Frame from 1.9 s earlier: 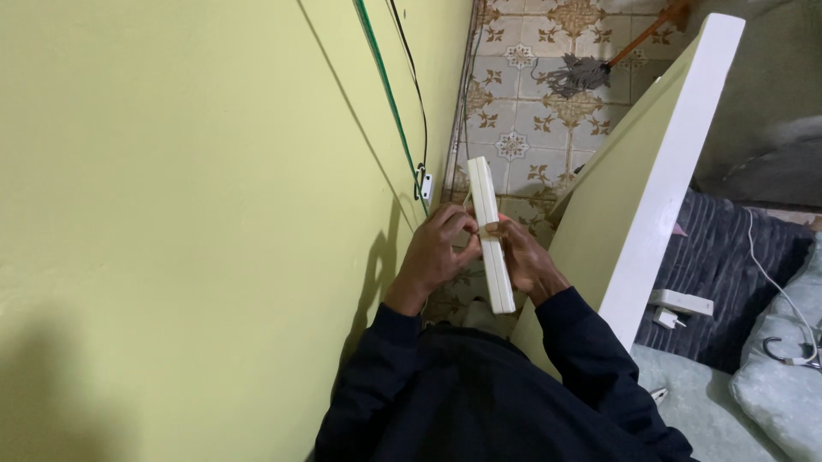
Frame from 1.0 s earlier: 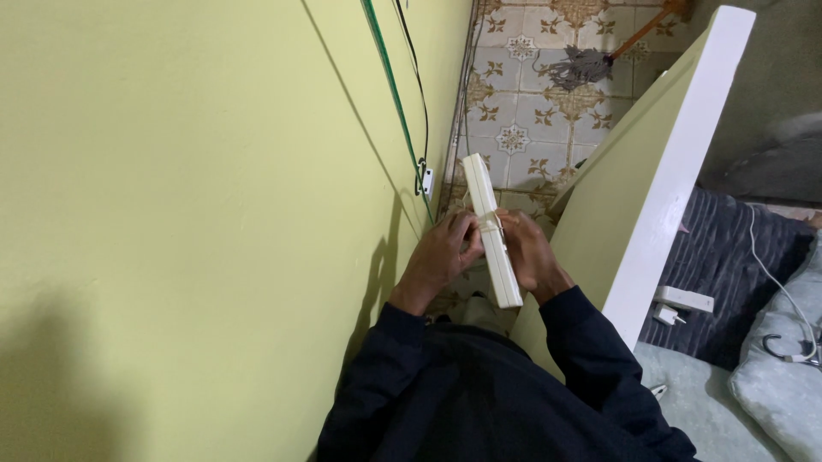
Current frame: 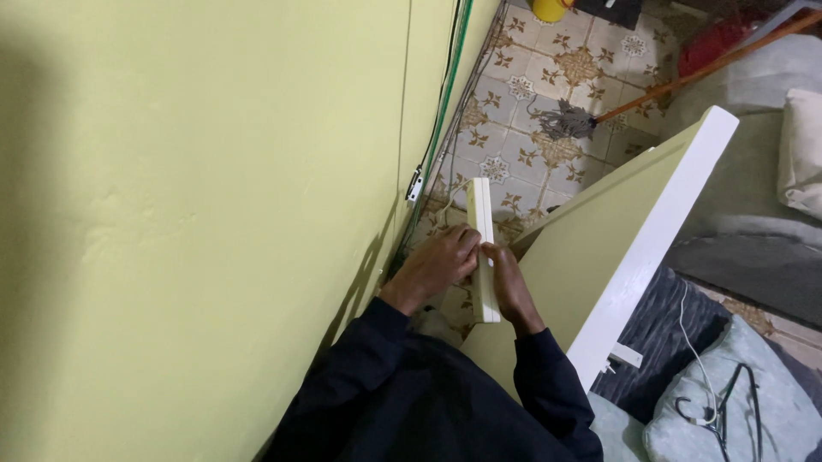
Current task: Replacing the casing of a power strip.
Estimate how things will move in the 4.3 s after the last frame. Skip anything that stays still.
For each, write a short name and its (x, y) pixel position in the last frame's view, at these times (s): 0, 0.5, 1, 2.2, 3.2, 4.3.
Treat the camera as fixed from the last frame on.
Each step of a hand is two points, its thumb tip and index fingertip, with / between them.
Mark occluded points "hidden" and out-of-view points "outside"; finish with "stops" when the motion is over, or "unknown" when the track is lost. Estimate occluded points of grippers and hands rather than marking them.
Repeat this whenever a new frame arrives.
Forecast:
right hand: (498, 249)/(485, 245) (493, 245)/(480, 248) (486, 243)/(476, 237) (491, 240)/(475, 252) (481, 245)/(486, 231) (483, 241)/(498, 240)

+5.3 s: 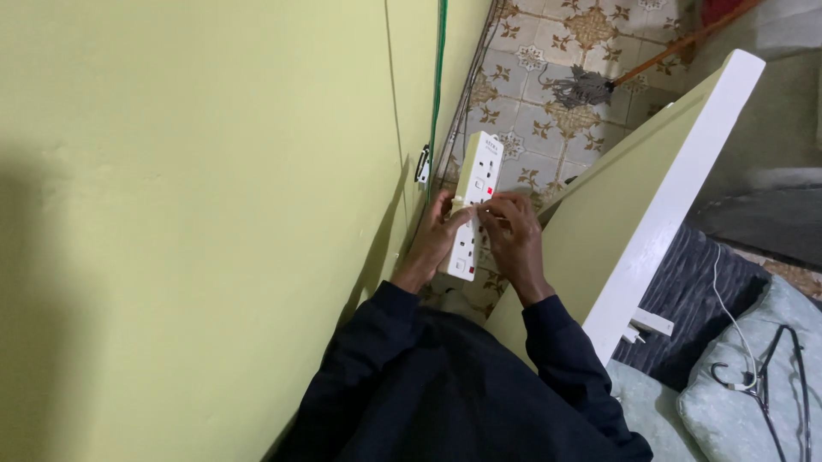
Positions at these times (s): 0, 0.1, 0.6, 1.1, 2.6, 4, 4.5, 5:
left hand: (473, 206)/(466, 194) (469, 214)/(460, 198) (471, 238)/(459, 204) (472, 231)/(468, 212) (466, 204)/(463, 206) (466, 210)/(464, 203) (469, 212)/(467, 204) (470, 218)/(468, 208)
right hand: (482, 214)/(483, 206) (487, 212)/(487, 200) (488, 213)/(494, 207) (485, 208)/(490, 202) (499, 202)/(497, 201) (463, 234)/(499, 190) (476, 231)/(468, 212) (495, 204)/(475, 214)

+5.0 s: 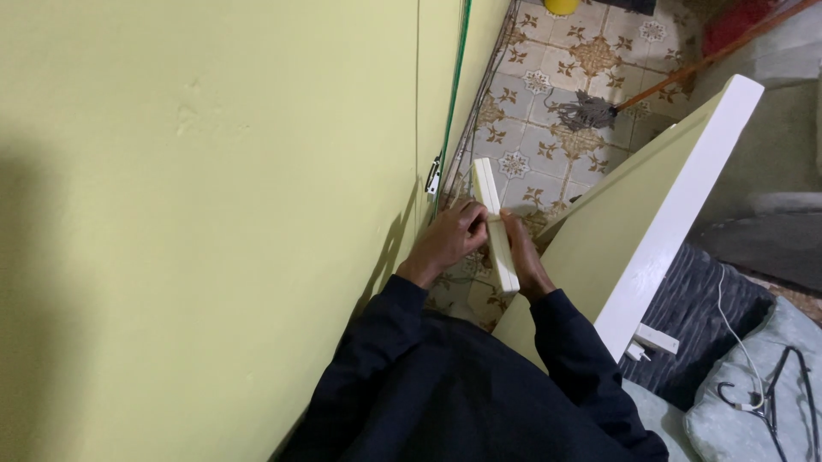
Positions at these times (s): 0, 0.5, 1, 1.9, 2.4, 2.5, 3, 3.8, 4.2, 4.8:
white power strip: (496, 225) (496, 225) (490, 227) (490, 226) (483, 226) (469, 230) (409, 250) (395, 251) (392, 246) (384, 246)
left hand: (485, 227)/(483, 217) (485, 228)/(481, 216) (480, 235)/(479, 220) (477, 228)/(477, 218) (450, 213)/(445, 206) (438, 211)/(435, 204) (407, 221)/(408, 220) (395, 227)/(395, 224) (397, 225)/(394, 228) (385, 233)/(385, 234)
right hand: (509, 215)/(488, 225) (505, 216)/(485, 226) (494, 220)/(478, 218) (494, 217)/(477, 216) (486, 217)/(473, 220) (471, 222)/(461, 228) (408, 246)/(417, 233) (395, 245)/(395, 239) (389, 242)/(392, 240) (386, 240)/(393, 238)

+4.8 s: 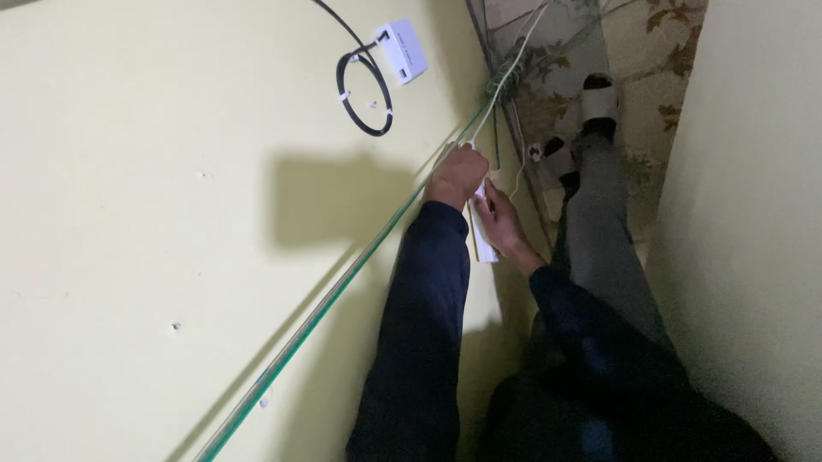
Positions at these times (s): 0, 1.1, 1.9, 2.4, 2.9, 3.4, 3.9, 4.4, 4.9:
white power strip: (479, 201) (481, 195) (487, 188) (485, 193) (499, 179) (490, 176) (510, 182) (522, 201) (523, 206)
left hand: (471, 176)/(473, 172) (481, 169)/(467, 155) (492, 186)/(475, 176) (497, 180)/(471, 165) (488, 168)/(487, 173) (477, 171)/(481, 175) (491, 180)/(495, 180) (490, 217)/(491, 207) (501, 217)/(497, 212)
right hand: (475, 199)/(486, 176) (474, 196)/(497, 168) (479, 194)/(500, 164) (477, 201)/(500, 169) (510, 173)/(495, 177) (495, 176)/(496, 161) (523, 159)/(505, 169) (530, 173)/(511, 163) (530, 175)/(516, 170)

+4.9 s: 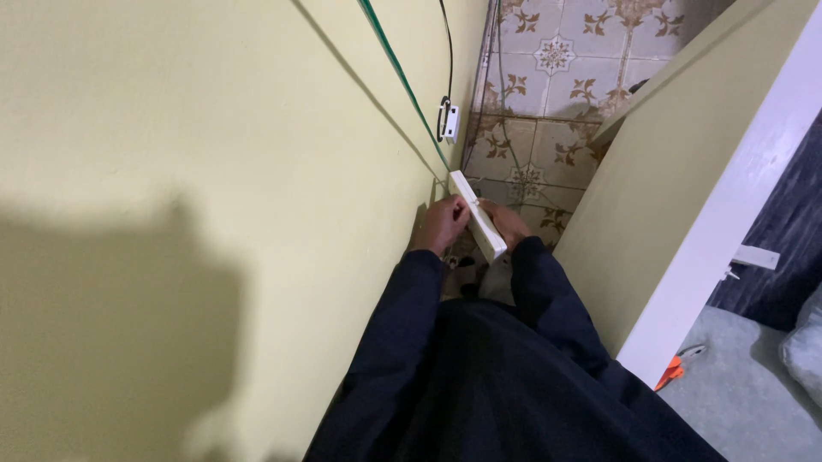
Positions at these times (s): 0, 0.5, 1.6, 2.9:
left hand: (469, 207)/(465, 207) (468, 208)/(459, 206) (452, 209)/(450, 204) (461, 209)/(457, 204)
right hand: (483, 200)/(471, 204) (485, 194)/(475, 204) (474, 210)/(472, 186) (472, 199)/(463, 203)

